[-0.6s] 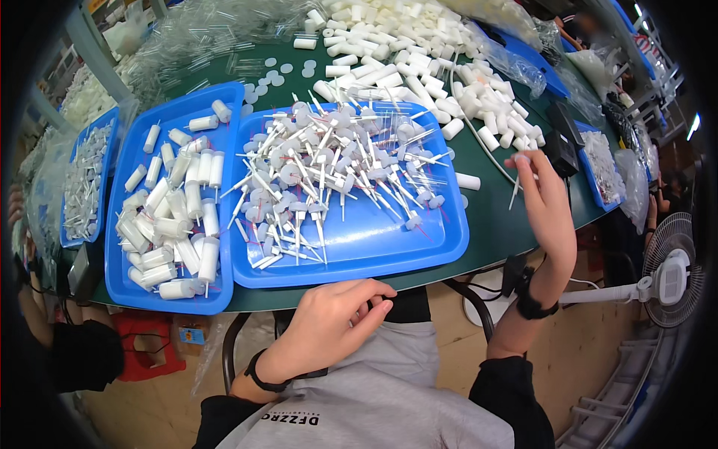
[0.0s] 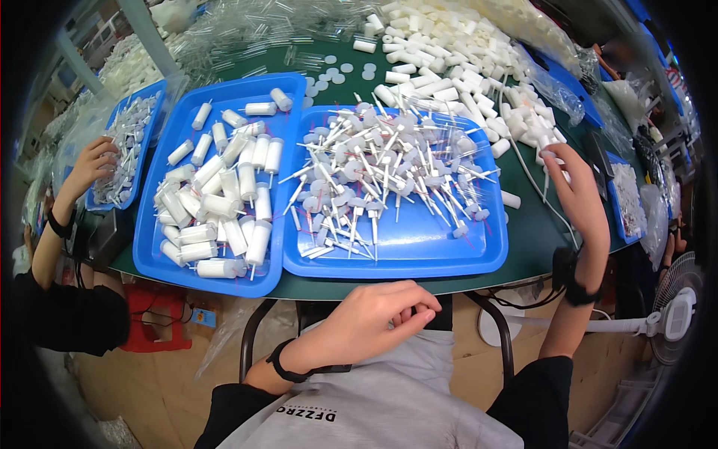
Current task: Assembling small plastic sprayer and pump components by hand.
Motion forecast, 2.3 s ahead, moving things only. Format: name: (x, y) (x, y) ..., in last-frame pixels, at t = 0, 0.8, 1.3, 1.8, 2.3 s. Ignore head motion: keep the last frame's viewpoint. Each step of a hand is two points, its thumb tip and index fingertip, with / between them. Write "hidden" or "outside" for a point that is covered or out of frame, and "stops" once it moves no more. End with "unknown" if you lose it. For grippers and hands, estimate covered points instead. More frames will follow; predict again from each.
white plastic stem with translucent disc cap: (546, 183) (467, 318) (464, 326) (431, 334) (426, 318)
white foam cylinder: hidden (405, 283) (408, 311) (412, 305) (412, 314)
left hand: (422, 315)/(430, 303) (410, 303)/(406, 269) (413, 331)/(409, 283) (410, 323)/(412, 282) (412, 331)/(414, 298)
right hand: (547, 160)/(545, 158) (482, 295)/(438, 288) (483, 311)/(458, 281) (424, 333)/(425, 293) (411, 323)/(419, 288)

